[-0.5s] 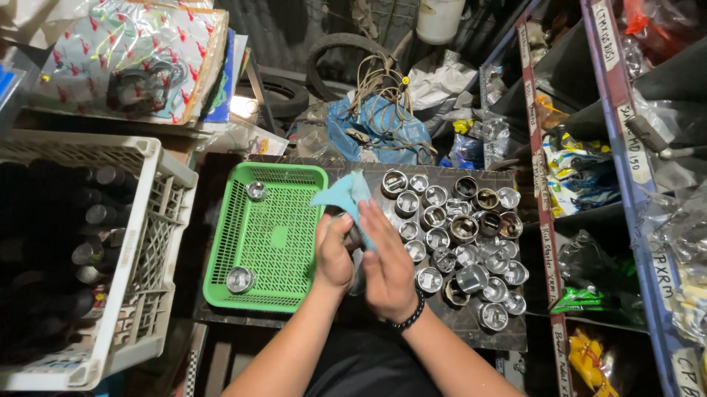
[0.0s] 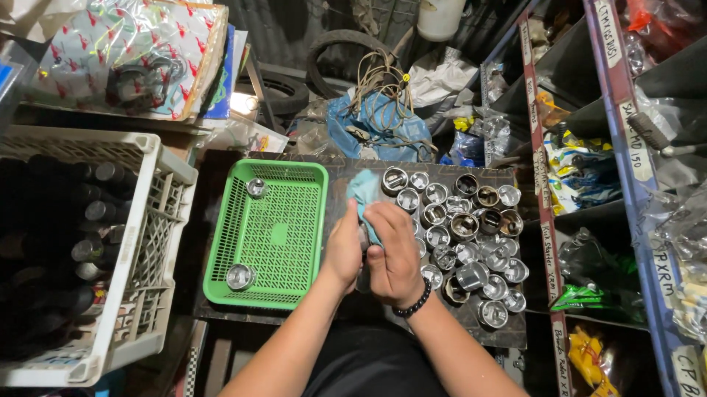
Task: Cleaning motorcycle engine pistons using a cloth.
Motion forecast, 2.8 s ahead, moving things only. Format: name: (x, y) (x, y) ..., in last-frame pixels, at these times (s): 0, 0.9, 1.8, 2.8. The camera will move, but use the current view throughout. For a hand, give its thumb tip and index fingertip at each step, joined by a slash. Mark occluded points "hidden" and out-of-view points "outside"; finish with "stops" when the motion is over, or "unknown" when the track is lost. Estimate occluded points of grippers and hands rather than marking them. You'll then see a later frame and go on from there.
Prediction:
light blue cloth: (363, 195) (360, 206) (353, 214) (377, 211)
silver metal piston: (362, 235) (372, 237) (365, 239) (393, 236)
left hand: (351, 199)/(374, 226) (361, 214)/(369, 239) (354, 219)/(369, 239) (387, 215)/(386, 237)
right hand: (371, 248)/(364, 208) (390, 221)/(370, 221) (378, 212)/(360, 220) (421, 216)/(393, 217)

